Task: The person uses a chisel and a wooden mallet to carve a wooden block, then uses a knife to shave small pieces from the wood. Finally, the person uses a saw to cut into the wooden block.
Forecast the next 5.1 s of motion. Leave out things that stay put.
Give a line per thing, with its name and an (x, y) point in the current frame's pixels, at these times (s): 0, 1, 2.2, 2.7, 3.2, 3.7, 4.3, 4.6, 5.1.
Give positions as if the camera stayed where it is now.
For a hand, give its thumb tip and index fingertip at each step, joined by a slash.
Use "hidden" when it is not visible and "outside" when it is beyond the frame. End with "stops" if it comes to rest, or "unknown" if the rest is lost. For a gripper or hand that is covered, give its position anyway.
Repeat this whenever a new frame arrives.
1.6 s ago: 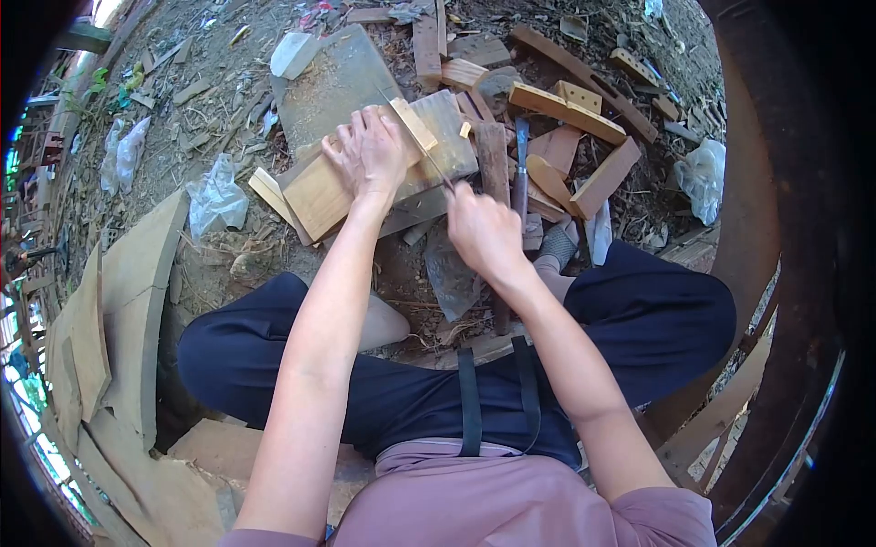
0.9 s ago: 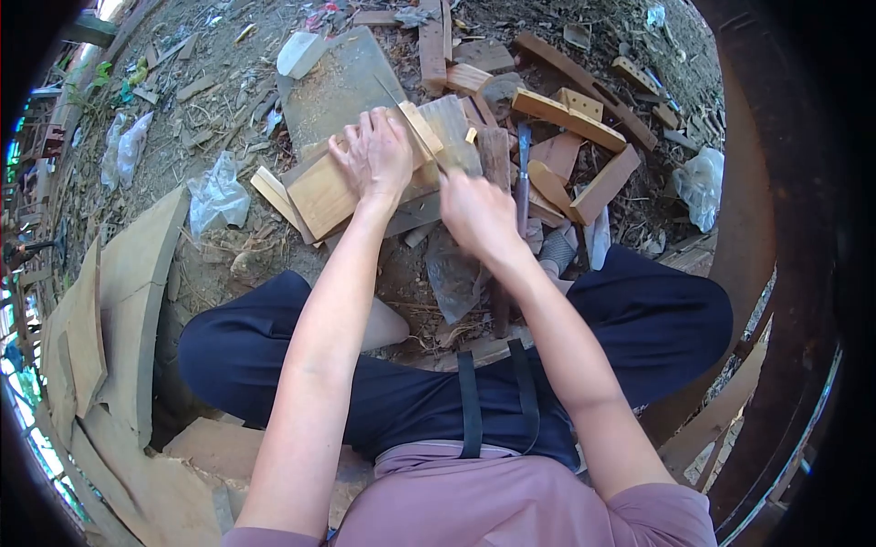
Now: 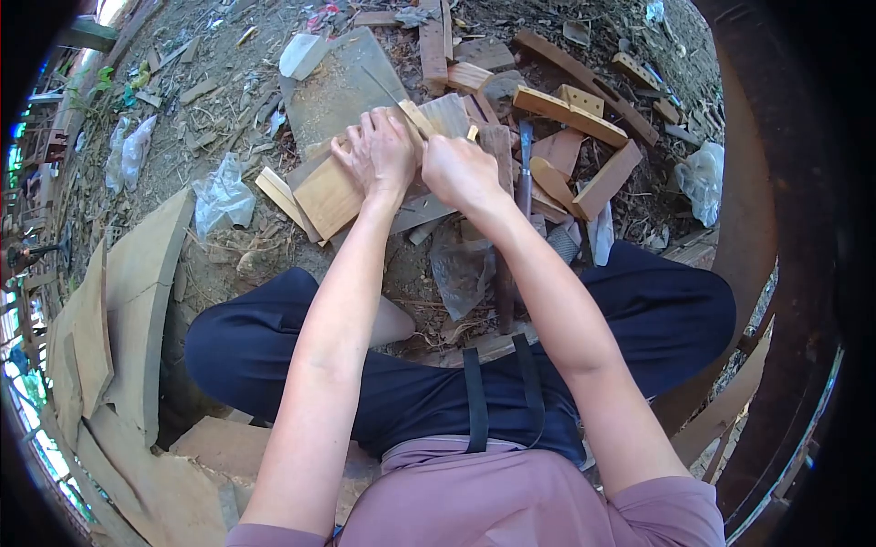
narrow hand saw: (408, 119) (421, 135) (436, 150) (406, 116) (419, 131) (443, 162) (420, 129) (444, 166) (426, 136)
right hand: (425, 150)/(439, 164) (453, 180)/(457, 188) (456, 187)/(471, 197) (434, 153)/(447, 160) (437, 162)/(452, 171) (463, 206)/(474, 212) (442, 169)/(453, 179) (461, 210)/(472, 217) (448, 175)/(460, 184)

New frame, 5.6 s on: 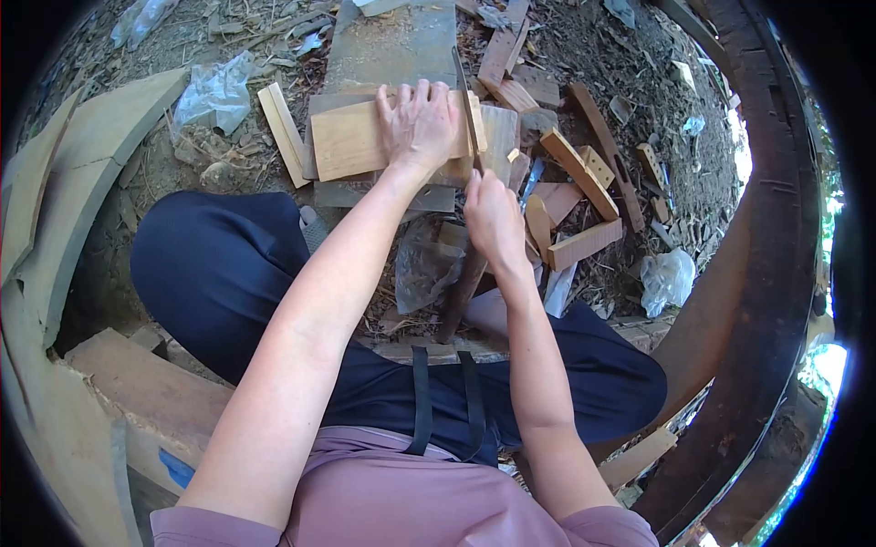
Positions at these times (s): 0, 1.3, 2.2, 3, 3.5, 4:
narrow hand saw: (471, 130) (479, 143) (479, 156) (482, 175) (479, 178) (480, 168)
right hand: (476, 174)/(478, 188) (484, 196)/(489, 206) (481, 208)/(485, 216) (481, 226)/(485, 234) (477, 229)/(479, 235) (480, 217)/(482, 228)

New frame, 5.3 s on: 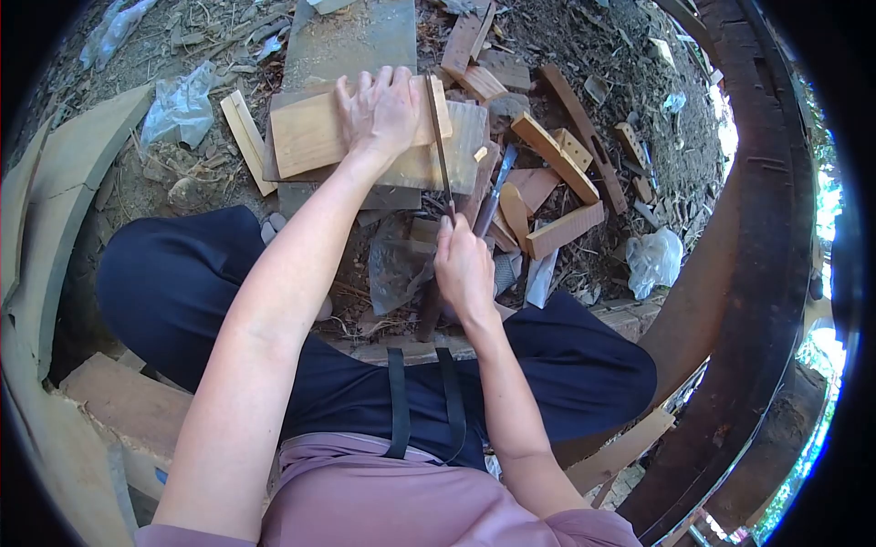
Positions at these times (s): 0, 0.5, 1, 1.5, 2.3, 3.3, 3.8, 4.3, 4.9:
narrow hand saw: (443, 167) (444, 160) (433, 135) (440, 171) (439, 178) (552, 196) (512, 149) (478, 96) (464, 124)
light rectangular wooden block: (360, 124) (358, 126) (357, 129) (357, 127) (357, 131) (367, 126) (364, 130) (361, 102) (372, 98)
weathered grey-brown plank: (379, 141) (379, 141) (379, 141) (379, 141) (379, 141) (379, 141) (377, 138) (335, 132) (342, 134)
left hand: (409, 84)/(401, 76) (410, 82)/(400, 75) (409, 89)/(399, 81) (409, 85)/(401, 78) (412, 91)/(405, 86) (423, 102)/(420, 90) (421, 103)/(413, 87) (415, 68)/(406, 55) (424, 65)/(414, 56)
right hand: (446, 218)/(450, 222) (444, 218)/(449, 228) (433, 190)/(440, 201) (439, 223)/(447, 231) (436, 231)/(444, 239) (539, 247)/(511, 267) (489, 160)/(466, 158) (459, 118)/(436, 128) (464, 167)/(468, 182)

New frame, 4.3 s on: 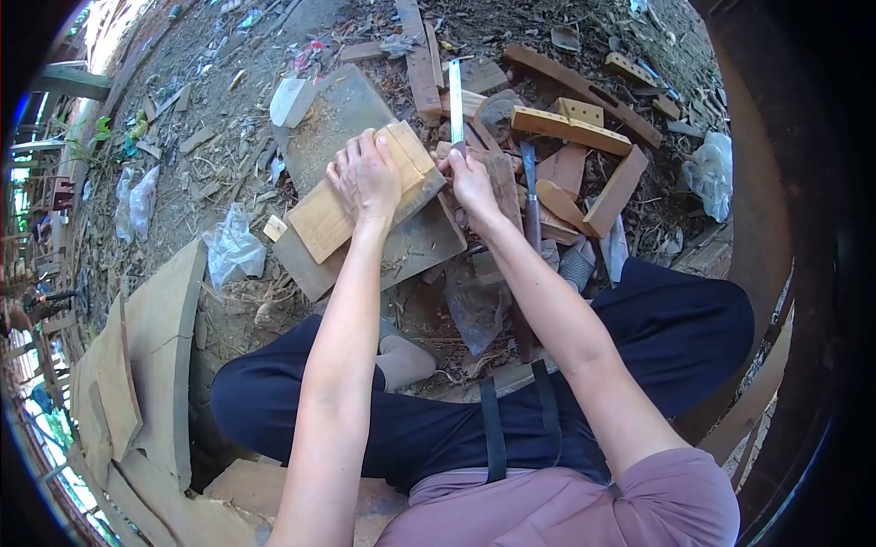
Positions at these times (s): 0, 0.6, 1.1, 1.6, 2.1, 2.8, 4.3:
narrow hand saw: (456, 123) (448, 164) (442, 175) (423, 153) (428, 160) (423, 149) (418, 148)
right hand: (453, 153)/(440, 171) (468, 202)/(483, 210) (466, 212)/(480, 217) (449, 188)/(460, 191) (453, 196)/(465, 200) (447, 188)/(459, 192) (445, 187)/(457, 192)

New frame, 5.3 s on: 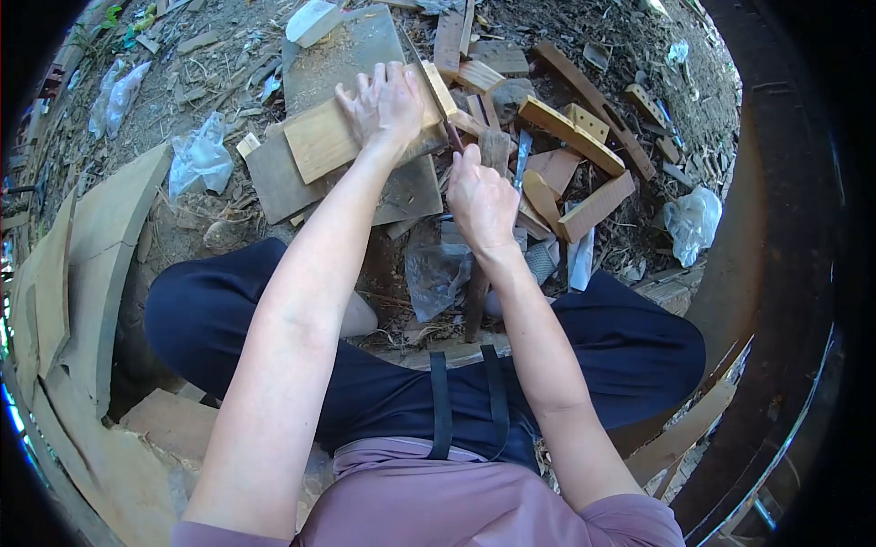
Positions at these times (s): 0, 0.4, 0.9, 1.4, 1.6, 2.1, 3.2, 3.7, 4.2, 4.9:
narrow hand saw: (439, 109) (451, 136) (437, 104) (433, 96) (453, 141) (448, 127) (456, 143) (453, 138) (439, 109) (457, 148)
right hand: (456, 157)/(469, 169) (469, 187)/(479, 194) (454, 156)/(466, 163) (452, 148)/(461, 152) (468, 195)/(478, 200) (464, 177)/(476, 182) (469, 193)/(480, 203) (469, 191)/(478, 198) (453, 156)/(464, 164) (473, 205)/(479, 211)

